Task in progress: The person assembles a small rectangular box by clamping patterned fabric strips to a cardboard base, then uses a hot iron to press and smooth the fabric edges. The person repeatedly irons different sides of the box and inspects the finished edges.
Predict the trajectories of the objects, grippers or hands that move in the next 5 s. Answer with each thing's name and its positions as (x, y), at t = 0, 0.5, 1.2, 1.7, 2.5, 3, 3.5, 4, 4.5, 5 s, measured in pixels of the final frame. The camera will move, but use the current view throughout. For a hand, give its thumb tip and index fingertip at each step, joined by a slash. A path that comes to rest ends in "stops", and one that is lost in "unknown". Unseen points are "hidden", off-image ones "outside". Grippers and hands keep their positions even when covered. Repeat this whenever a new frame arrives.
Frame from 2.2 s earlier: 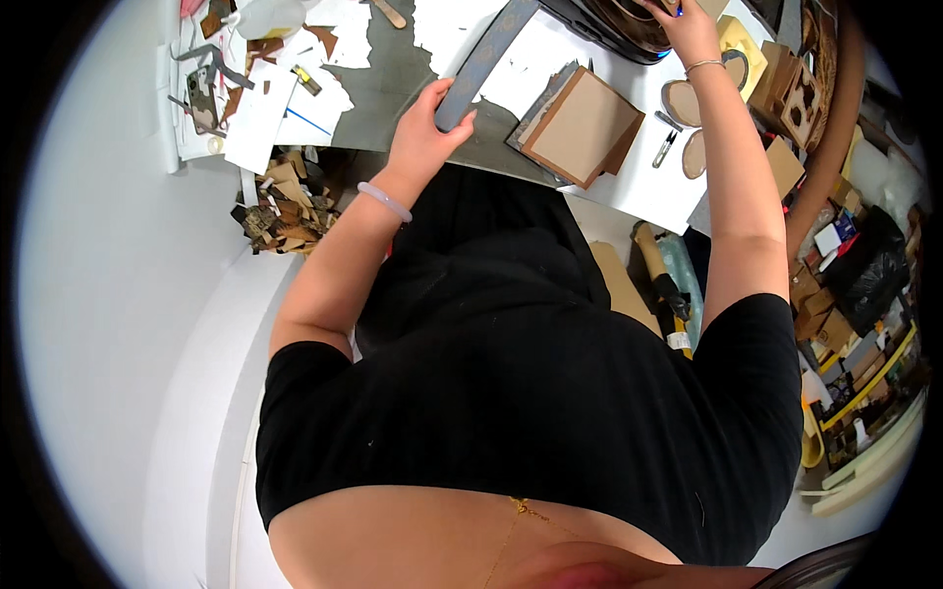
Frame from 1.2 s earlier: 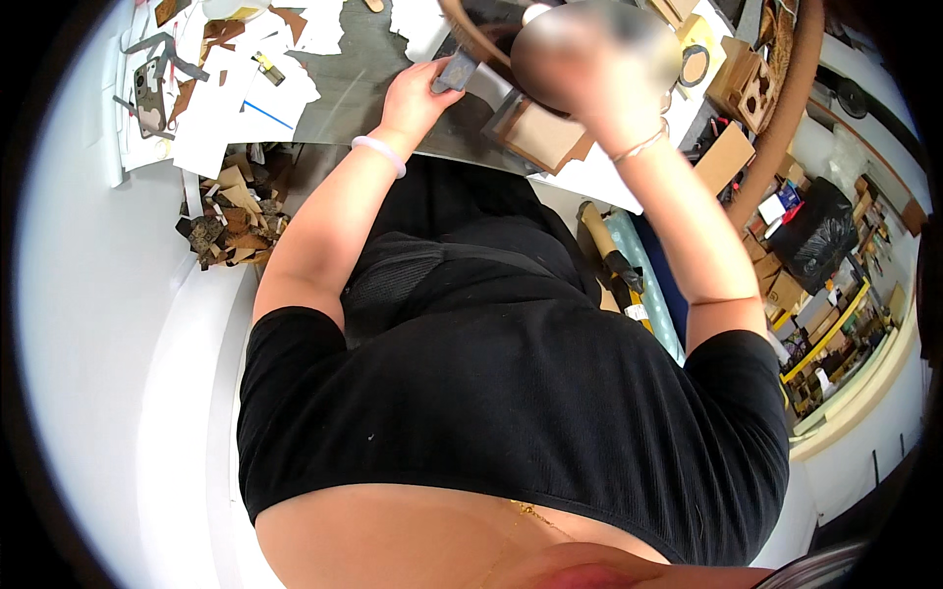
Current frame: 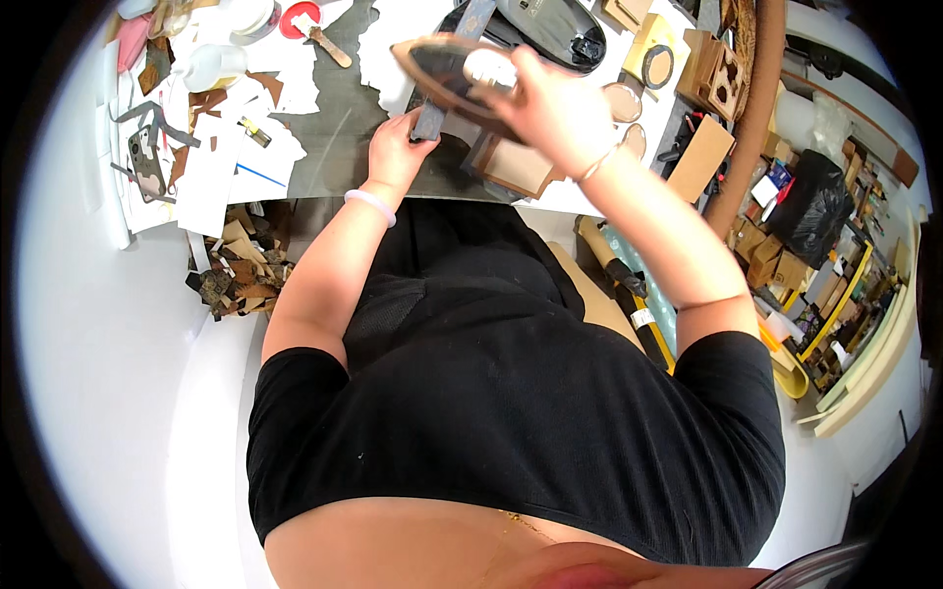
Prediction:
blue floral fabric-covered box: (449, 71) (446, 75) (468, 48) (454, 50) (455, 63) (444, 81) (438, 91) (430, 99) (431, 101) (454, 95)
brown and black cordless iron: (471, 81) (479, 56) (599, 15) (628, 51) (447, 110) (571, 25) (560, 39) (578, 60) (574, 54) (628, 45)
left hand: (434, 138)/(430, 114) (433, 138)/(424, 113) (491, 89)/(436, 31) (444, 109)/(439, 86) (426, 131)/(426, 106) (427, 134)/(426, 103) (419, 141)/(422, 110) (417, 144)/(421, 124) (421, 136)/(419, 121) (426, 159)/(422, 131)
right hand: (486, 94)/(519, 72) (485, 66)/(517, 43) outside (656, 41)/(667, 42) (464, 148)/(498, 122) outside (574, 2)/outside (576, 5)/outside (575, 7)/outside (575, 105)/outside

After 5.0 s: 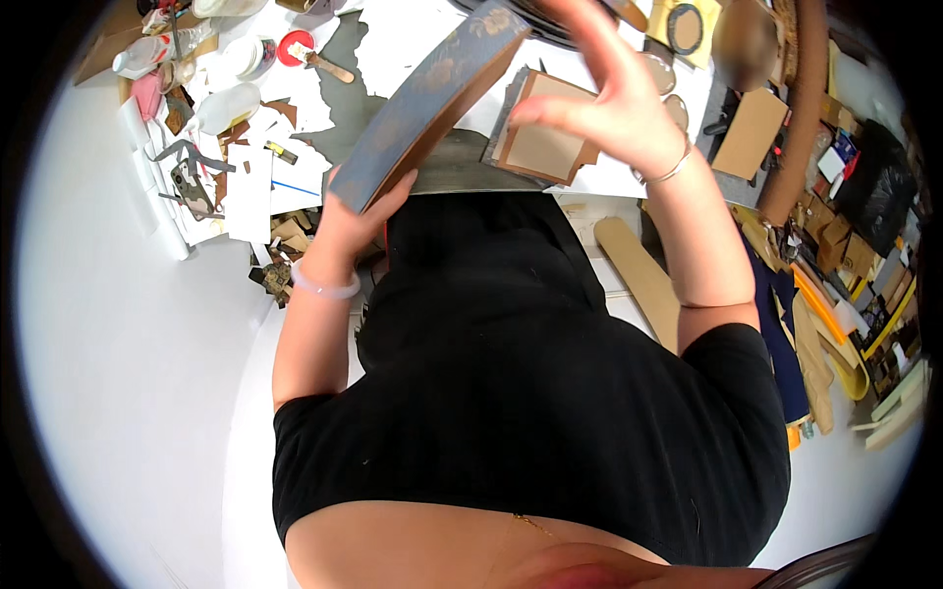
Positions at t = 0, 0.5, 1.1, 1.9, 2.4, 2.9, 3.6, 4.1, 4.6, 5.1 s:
blue floral fabric-covered box: (430, 106) (505, 386) (503, 477) (499, 471) (423, 221) (459, 166) (489, 243) (561, 327) (580, 369) (608, 384)
left hand: (412, 174)/(404, 148) (392, 366)/(397, 337) (387, 447)/(389, 400) (368, 432)/(385, 392) (373, 224)/(380, 172) (473, 167)/(447, 97) (526, 455)/(520, 324) (571, 427)/(605, 448) (558, 472)/(594, 542) (574, 478)/(637, 557)
right hand: (522, 107)/outside (615, 446)/(743, 463) (606, 514)/(677, 555) (607, 531)/(672, 552) (522, 115)/(530, 64) (495, 102)/(455, 93) (539, 110)/(435, 76) (699, 187)/(549, 98) (453, 242)/(485, 173) (455, 285)/(475, 242)

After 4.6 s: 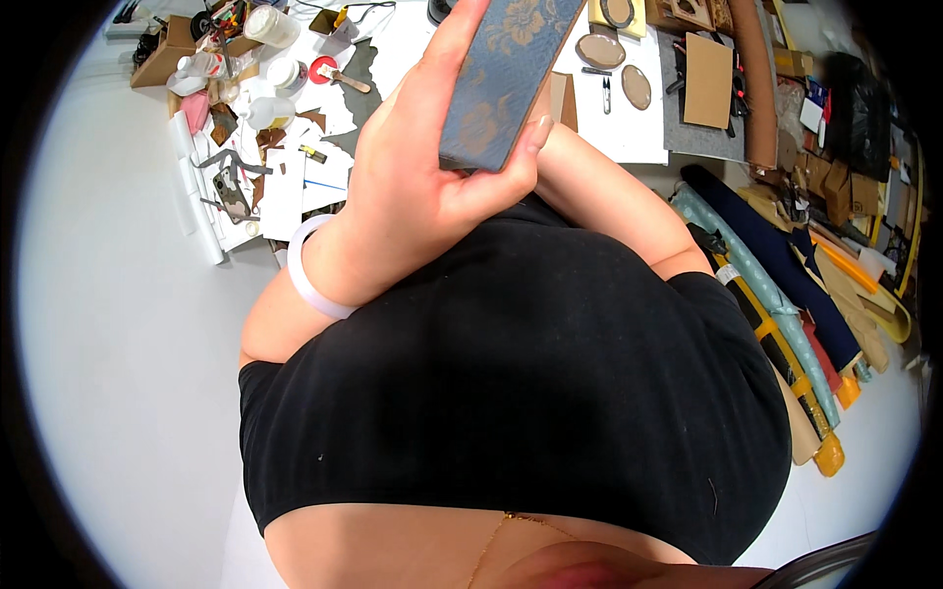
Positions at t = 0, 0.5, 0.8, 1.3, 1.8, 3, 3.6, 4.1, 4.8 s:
blue floral fabric-covered box: (511, 71) (537, 80) (541, 88) (547, 87) (502, 66) (355, 114) (360, 126) (357, 75) (431, 111)
brown and black cordless iron: hidden hidden hidden hidden hidden outside outside outside (657, 73)
left hand: (526, 148)/outside (546, 159)/outside (551, 160)/outside (551, 155)/outside (514, 110)/outside (373, 150)/(358, 146) (374, 156)/(360, 148) (364, 143)/(350, 103) (416, 220)/(448, 144)
right hand: (433, 54)/(444, 21) (440, 101)/(445, 57) (444, 110)/(450, 60) (444, 111)/(454, 52) (523, 26)/(473, 3) outside outside (711, 25)/outside (768, 141)/(695, 84)

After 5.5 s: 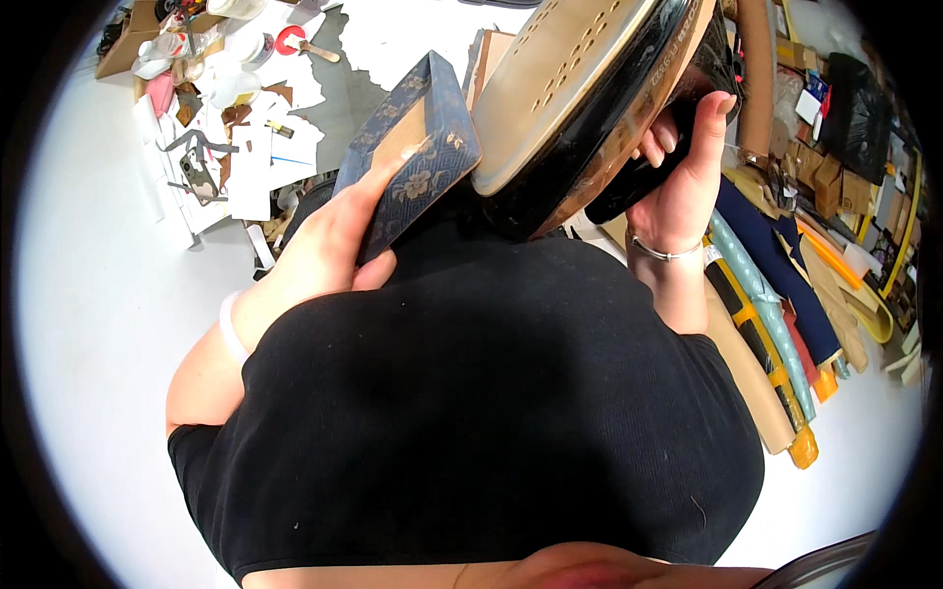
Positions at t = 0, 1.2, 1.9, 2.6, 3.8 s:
blue floral fabric-covered box: (408, 155) (373, 113) (365, 122) (359, 150) (376, 111)
brown and black cordless iron: (604, 110) (575, 76) (572, 89) (554, 79) (394, 74)
left hand: (364, 245)/(402, 154) (347, 211)/(312, 150) (306, 207)/(365, 168) (348, 249)/(337, 164) (375, 138)/(364, 127)
right hand: (729, 96)/(675, 115) (689, 137)/(635, 89) (668, 135)/(635, 107) (634, 102)/(623, 86) (393, 74)/(425, 51)

